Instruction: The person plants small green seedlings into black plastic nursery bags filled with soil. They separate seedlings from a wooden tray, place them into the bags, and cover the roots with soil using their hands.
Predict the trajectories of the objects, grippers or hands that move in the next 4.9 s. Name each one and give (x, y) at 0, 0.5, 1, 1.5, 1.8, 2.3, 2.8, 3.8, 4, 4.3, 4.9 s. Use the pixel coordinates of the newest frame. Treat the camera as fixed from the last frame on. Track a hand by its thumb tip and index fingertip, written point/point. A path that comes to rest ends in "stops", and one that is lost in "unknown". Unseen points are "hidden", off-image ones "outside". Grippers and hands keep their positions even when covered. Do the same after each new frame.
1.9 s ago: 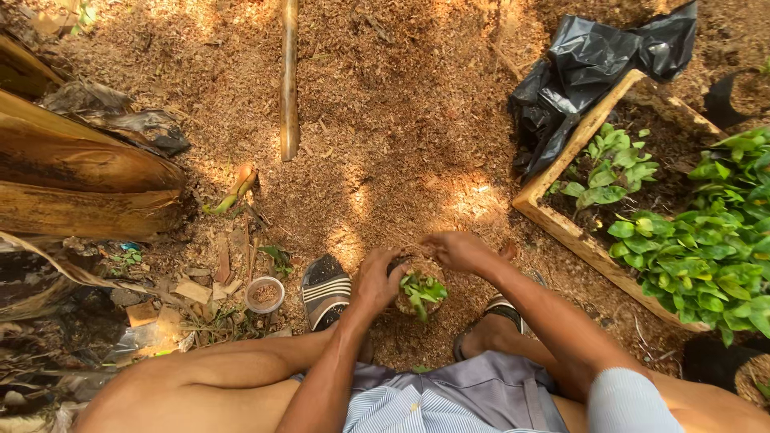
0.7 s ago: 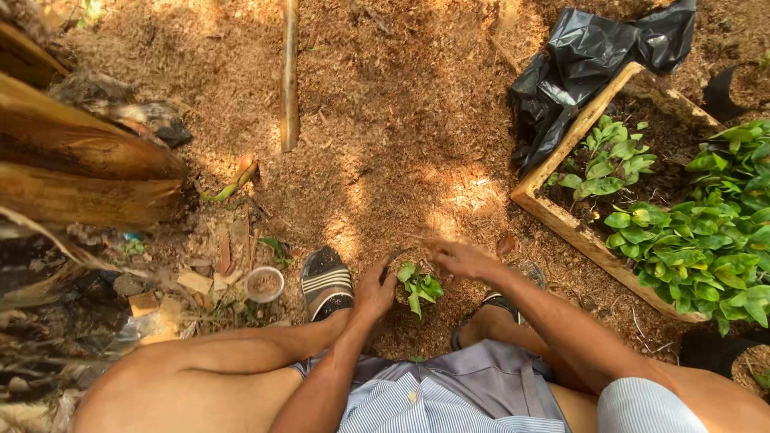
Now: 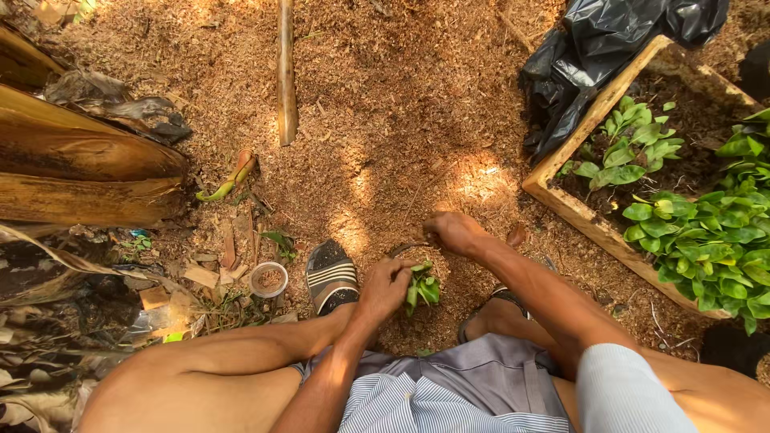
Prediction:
small green leaf: hidden (413, 260) (354, 225) (395, 218) stops
left hand: (407, 270)/(412, 265) (414, 271)/(409, 255) (377, 250)/(359, 230) (395, 266)/(385, 251) (394, 264)/(388, 244) (416, 298)/(423, 249) (420, 281)/(421, 246) (415, 279)/(417, 255) (411, 275)/(415, 254) (411, 276)/(415, 253) (395, 262)/(406, 248)
right hand: (434, 234)/(432, 240) (423, 249)/(412, 235) (423, 259)/(402, 249) (441, 275)/(414, 244) (424, 268)/(411, 257) (455, 269)/(443, 254) (434, 281)/(423, 237) (453, 289)/(442, 284) (451, 280)/(443, 273) (427, 290)/(414, 274) (429, 269)/(430, 240)

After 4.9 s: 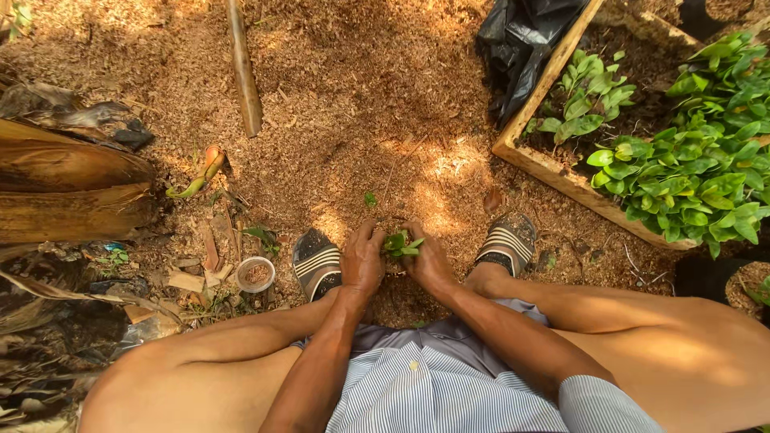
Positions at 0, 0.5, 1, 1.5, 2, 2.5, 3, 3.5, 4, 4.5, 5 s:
left hand: (372, 251)/(381, 236) (382, 262)/(374, 237) (373, 240)/(368, 223) (377, 235)/(375, 226) (376, 237)/(384, 218) (371, 236)/(375, 230) (376, 237)/(380, 219) (372, 233)/(378, 223) (379, 250)/(384, 221) (375, 254)/(367, 223) (395, 263)/(395, 236)
right hand: (406, 253)/(402, 224) (406, 253)/(398, 228) (418, 247)/(397, 231) (404, 247)/(388, 240) (402, 203)/(411, 215) (397, 234)/(378, 215) (381, 182)/(381, 191) (416, 221)/(395, 210) (425, 233)/(426, 246) (416, 231)/(395, 216) (435, 259)/(429, 251)

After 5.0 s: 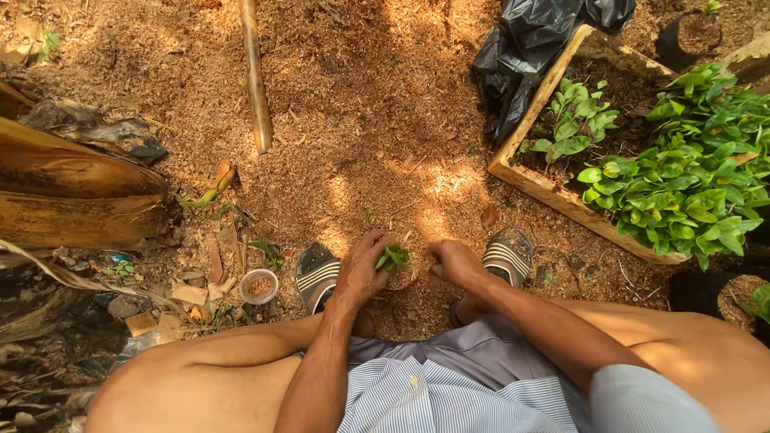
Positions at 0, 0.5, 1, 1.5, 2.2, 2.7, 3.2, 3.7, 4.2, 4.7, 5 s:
black nursery bag with green seedling: (396, 265) (398, 263) (396, 263) (379, 275) (384, 212) (447, 160) (531, 122) (618, 164) (623, 301) (662, 318) (659, 319)
left hand: (396, 268)/(396, 241) (386, 269)/(394, 239) (383, 269)/(387, 248) (372, 247)/(365, 242) (383, 207)/(378, 198) (471, 169)/(461, 156) (589, 146)/(573, 126) (695, 161)/(676, 149) (691, 279)/(673, 270) (733, 302)/(704, 279) (728, 308)/(723, 282)
right hand: (435, 265)/(429, 257) (430, 260)/(416, 232) (416, 265)/(406, 243) (401, 252)/(408, 241) (431, 203)/(427, 197) (504, 175)/(497, 152) (641, 164)/(634, 127) (759, 281)/(749, 260) (620, 309)/(616, 303) (636, 331)/(634, 327) (635, 339)/(634, 337)

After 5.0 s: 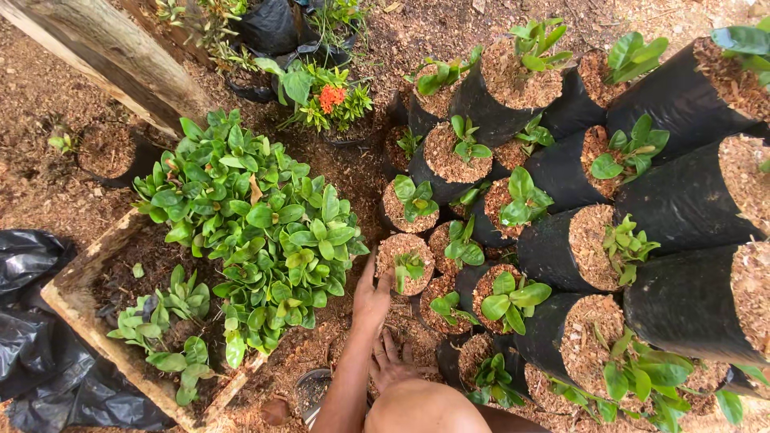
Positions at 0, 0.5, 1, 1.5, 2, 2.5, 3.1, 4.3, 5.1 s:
black nursery bag with green seedling: (403, 266) (399, 268) (413, 281) (413, 281) (413, 281) hidden hidden hidden hidden
left hand: (392, 268)/(372, 245) (385, 271)/(364, 256) (345, 376)/(340, 385) outside outside outside outside outside outside
right hand: (402, 357)/(402, 346) (409, 358)/(412, 349) (365, 379)/(369, 368) outside outside outside outside outside outside

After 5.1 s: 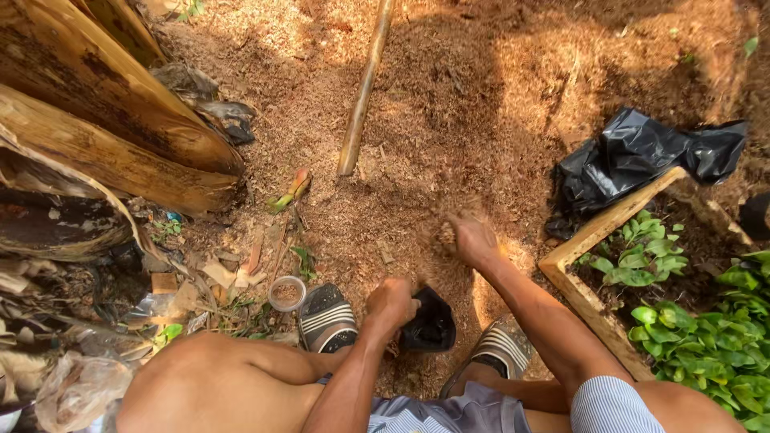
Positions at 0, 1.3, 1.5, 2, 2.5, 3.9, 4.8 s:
black plastic nursery bag without a plant: (427, 322) (408, 300) (409, 302) (420, 302) (411, 308) (422, 308) (420, 315)
left hand: (414, 304)/(409, 305) (397, 280)/(389, 276) (399, 275)/(391, 274) (405, 272)/(400, 279) (393, 271)/(394, 277) (407, 319)/(409, 331) (397, 285)/(396, 286)
right hand: (455, 242)/(444, 218) (421, 274)/(431, 224) (433, 274)/(430, 241) (424, 256)/(444, 227) (423, 301)/(417, 271) (449, 304)/(442, 278) (431, 287)/(429, 275)

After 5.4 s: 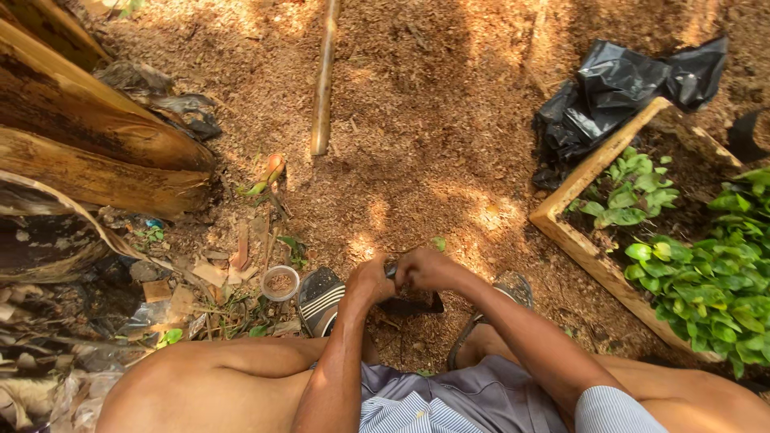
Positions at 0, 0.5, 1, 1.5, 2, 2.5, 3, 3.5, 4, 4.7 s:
black plastic nursery bag without a plant: (411, 292) (416, 291) (414, 253) (425, 256) (408, 260) (406, 266) (407, 268) (414, 264) (405, 271) (402, 276)
left hand: (389, 288)/(385, 268) (386, 294)/(390, 286) (386, 264)/(390, 234) (424, 237)/(409, 219) (387, 239)/(391, 234) (392, 246)/(391, 233) (381, 259)/(386, 244) (419, 242)/(421, 228) (389, 247)/(396, 228) (386, 244)/(387, 248)
right hand: (416, 278)/(402, 282) (373, 263)/(356, 253) (453, 231)/(430, 220) (455, 213)/(472, 186) (422, 244)/(418, 221) (422, 255)/(413, 248) (452, 238)/(457, 207) (447, 262)/(450, 236) (418, 264)/(411, 246) (411, 267)/(408, 252)

